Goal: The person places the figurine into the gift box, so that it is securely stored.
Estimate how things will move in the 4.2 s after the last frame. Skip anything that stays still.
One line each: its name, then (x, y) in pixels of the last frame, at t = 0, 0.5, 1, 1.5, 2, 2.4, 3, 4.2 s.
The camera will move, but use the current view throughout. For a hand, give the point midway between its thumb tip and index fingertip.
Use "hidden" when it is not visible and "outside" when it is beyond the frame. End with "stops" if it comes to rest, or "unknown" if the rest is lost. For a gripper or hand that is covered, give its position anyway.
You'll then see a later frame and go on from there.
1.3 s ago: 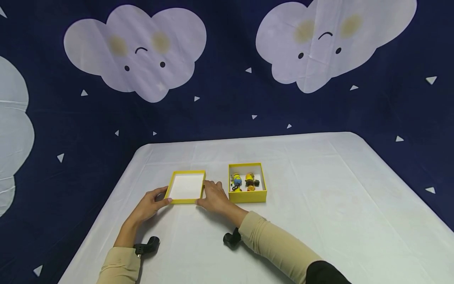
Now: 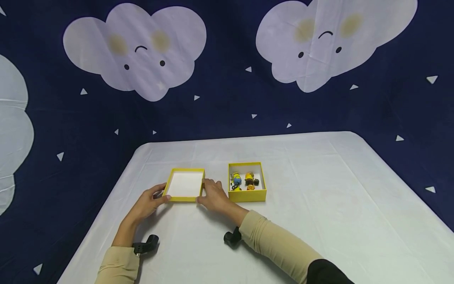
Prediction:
yellow gift box lid: (184, 185) (183, 181) (181, 177) (183, 172) (187, 168) (193, 165) (199, 161) (208, 157)
left hand: (169, 191) (167, 187) (164, 184) (165, 180) (171, 176) (176, 173) (183, 171) (190, 168)
right hand: (200, 189) (199, 186) (198, 183) (199, 178) (205, 173) (211, 171) (217, 166) (228, 161)

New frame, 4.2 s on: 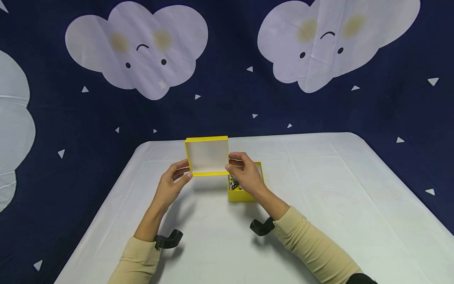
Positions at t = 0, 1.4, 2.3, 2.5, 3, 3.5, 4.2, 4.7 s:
yellow gift box lid: (208, 156) (224, 160) (237, 166) (239, 167) (243, 170) (246, 173) stops
left hand: (190, 167) (202, 165) (217, 171) (219, 173) (224, 177) (227, 180) stops
right hand: (228, 160) (246, 161) (257, 168) (258, 171) (262, 175) (264, 177) stops

